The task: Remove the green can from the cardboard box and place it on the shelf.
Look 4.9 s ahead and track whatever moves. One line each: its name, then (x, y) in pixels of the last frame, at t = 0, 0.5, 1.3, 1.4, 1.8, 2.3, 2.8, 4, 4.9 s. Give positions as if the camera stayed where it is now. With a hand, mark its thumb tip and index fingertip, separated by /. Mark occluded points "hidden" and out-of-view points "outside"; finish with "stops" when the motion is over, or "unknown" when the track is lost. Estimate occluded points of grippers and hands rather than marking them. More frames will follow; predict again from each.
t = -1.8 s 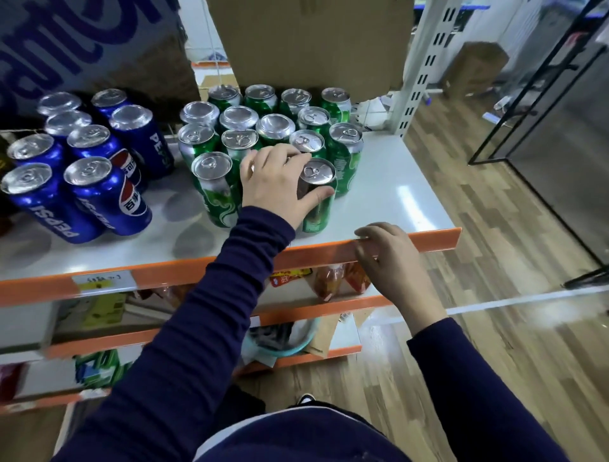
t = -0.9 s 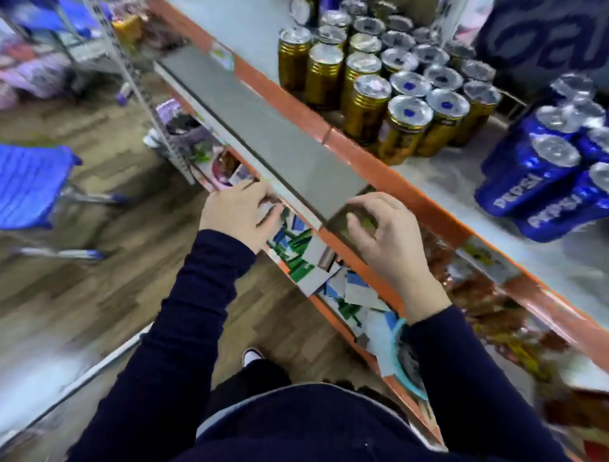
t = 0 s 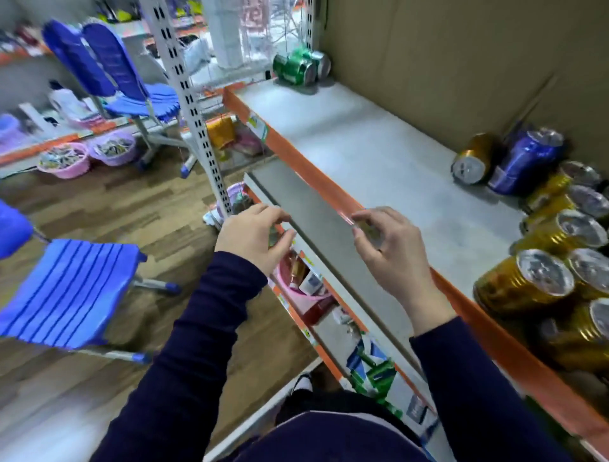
green soda can: (294, 70) (294, 70) (295, 53) (290, 46) (281, 56) (317, 83) (425, 241) hidden hidden
green soda can: (313, 62) (313, 62) (313, 62) (313, 62) (306, 56) (348, 103) (455, 335) hidden hidden
left hand: (291, 223)/(286, 216) (289, 117)/(289, 112) (299, 65)/(301, 41) (296, 51)/(293, 37) (287, 48)/(286, 44) (328, 70)/(332, 65) (467, 248)/(486, 234) unknown
right hand: (356, 224)/(353, 214) (341, 137)/(340, 131) (329, 77)/(334, 71) (323, 73)/(333, 62) (303, 75)/(325, 64) (348, 102)/(379, 106) (497, 334)/(540, 357) unknown

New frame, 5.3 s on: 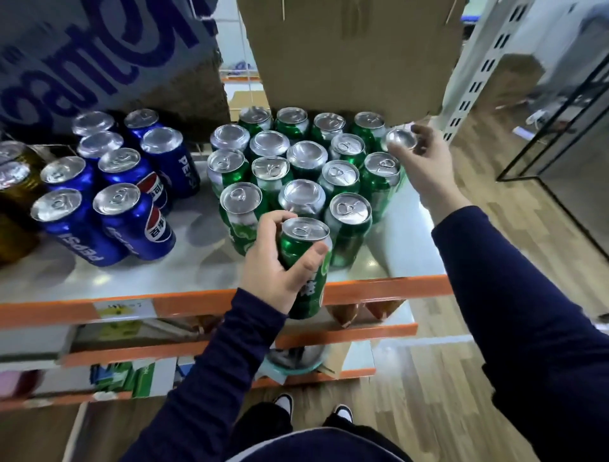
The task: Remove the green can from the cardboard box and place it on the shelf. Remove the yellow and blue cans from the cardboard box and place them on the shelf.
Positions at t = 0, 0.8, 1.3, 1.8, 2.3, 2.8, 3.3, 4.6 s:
green soda can: (304, 265) (332, 243) (347, 231) stops
left hand: (324, 246)/(298, 219) (427, 218)/(381, 185) (353, 237)/(336, 219) (61, 452)/(48, 447) outside outside outside outside
right hand: (386, 143)/(406, 128) (422, 250)/(419, 241) (379, 276)/(372, 267) (182, 357)/(166, 349) outside outside outside outside

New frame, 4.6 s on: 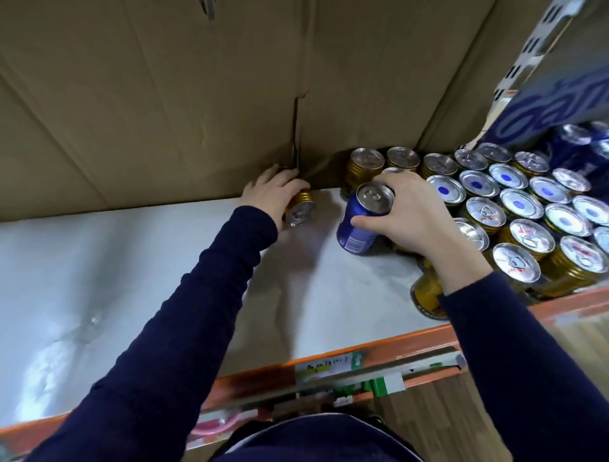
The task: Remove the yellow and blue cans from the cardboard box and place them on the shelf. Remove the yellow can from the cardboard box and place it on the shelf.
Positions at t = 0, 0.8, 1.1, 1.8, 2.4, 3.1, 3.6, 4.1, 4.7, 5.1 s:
blue Pepsi can: (364, 217) (411, 219) (494, 219) (563, 307) outside outside outside outside stops
gold Red Bull can: (298, 206) (309, 233) (349, 244) (415, 251) stops
gold Red Bull can: (430, 293) (430, 293) (430, 293) (430, 293) (430, 293) (430, 293) (430, 293) (430, 293) (430, 293) (443, 281)
left hand: (286, 217)/(306, 181) (326, 232)/(297, 209) (370, 249)/(330, 223) (419, 230)/(389, 231) (563, 249)/(519, 222) outside outside/(600, 246) outside outside/(598, 285) (494, 302)/(446, 280)
right hand: (353, 220)/(369, 198) (398, 227)/(434, 184) (514, 223)/(531, 177) (599, 326)/(603, 264) outside outside outside outside outside (540, 304)/(550, 258)

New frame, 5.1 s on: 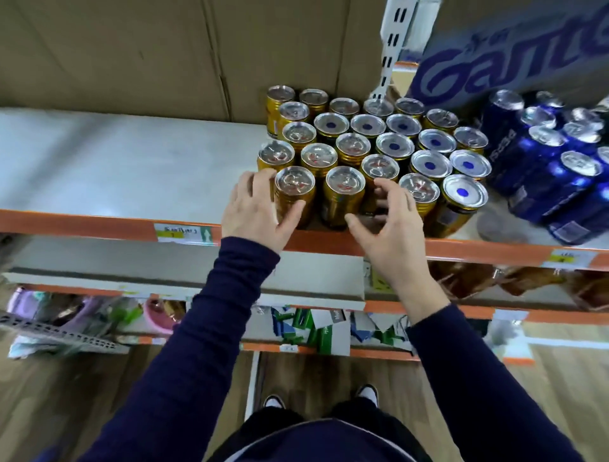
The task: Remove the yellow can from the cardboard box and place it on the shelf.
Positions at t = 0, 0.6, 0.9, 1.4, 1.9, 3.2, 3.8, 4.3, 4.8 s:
gold Red Bull can: (294, 194) (277, 179) (228, 162) (123, 133) (126, 114) (133, 99) stops
gold Red Bull can: (343, 195) (340, 196) (314, 169) (189, 120) (171, 116) (174, 109) (168, 103) stops
left hand: (303, 203)/(272, 179) (296, 175)/(254, 164) (243, 146)/(209, 146) (121, 118)/(106, 116) (129, 132)/(110, 104) (128, 119)/(120, 101) (129, 133)/(126, 121) (182, 139)/(187, 131) (285, 176)/(280, 145)
right hand: (346, 214)/(373, 181) (325, 198)/(362, 179) (303, 167)/(337, 141) (168, 119)/(197, 92) (155, 126)/(181, 97) (156, 104)/(187, 86) (156, 105)/(185, 79) (213, 116)/(220, 106) (307, 172)/(331, 147)

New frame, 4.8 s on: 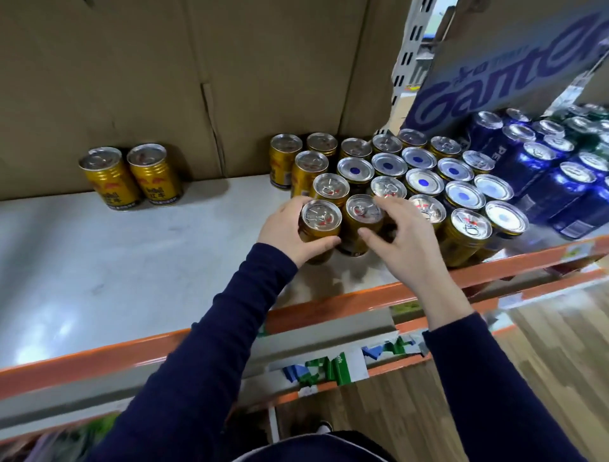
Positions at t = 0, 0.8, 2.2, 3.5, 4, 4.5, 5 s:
gold Red Bull can: (319, 229) (227, 235) (98, 203) stops
gold Red Bull can: (360, 224) (304, 238) (178, 225) (147, 198) stops
gold Red Bull can: (330, 190) (330, 190) (330, 190) (330, 190) (323, 200) (187, 237) (148, 244)
gold Red Bull can: (388, 190) (388, 190) (388, 190) (388, 190) (379, 207) (269, 209) (195, 168)
left hand: (341, 239)/(317, 204) (250, 234)/(210, 205) (106, 267)/(80, 237) (312, 214)/(301, 187) (337, 200)/(305, 178) (205, 230)/(165, 217) (145, 228)/(126, 221)
right hand: (360, 229)/(375, 198) (287, 243)/(301, 201) (156, 225)/(166, 201) (379, 210)/(387, 194) (366, 208)/(378, 178) (258, 210)/(264, 177) (183, 162)/(196, 128)

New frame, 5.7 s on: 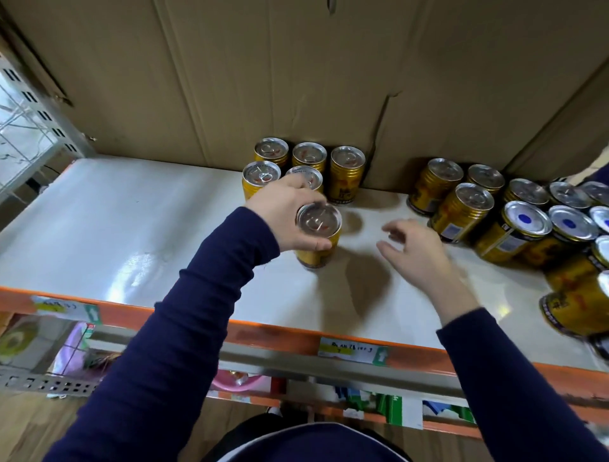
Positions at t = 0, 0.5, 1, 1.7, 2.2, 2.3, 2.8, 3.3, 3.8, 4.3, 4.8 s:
gold Red Bull can: (317, 234) (342, 200) (344, 195) stops
gold Red Bull can: (461, 211) (461, 211) (461, 211) (444, 223) (418, 241) (418, 240) (408, 243) (301, 246) (254, 222) (248, 229) (255, 221)
gold Red Bull can: (513, 231) (513, 231) (513, 231) (509, 233) (492, 262) (487, 268) (474, 285) (382, 247) (334, 246) stops
left hand: (331, 243)/(325, 202) (356, 203)/(349, 161) (428, 206)/(420, 185) (471, 219)/(439, 202) (444, 242)/(419, 211) (445, 241)/(419, 211) (440, 245)/(410, 213) (324, 239)/(293, 212) (267, 221)/(252, 187) (264, 223)/(241, 196) (271, 217)/(242, 192)
right hand: (380, 244)/(383, 226) (389, 265)/(390, 248) (480, 250)/(486, 237) (502, 223)/(529, 203) (503, 282)/(519, 237) (497, 297)/(501, 248) (459, 297)/(462, 246) (363, 259)/(383, 211) (318, 250)/(340, 210) (319, 243)/(339, 215) (317, 243)/(343, 216)

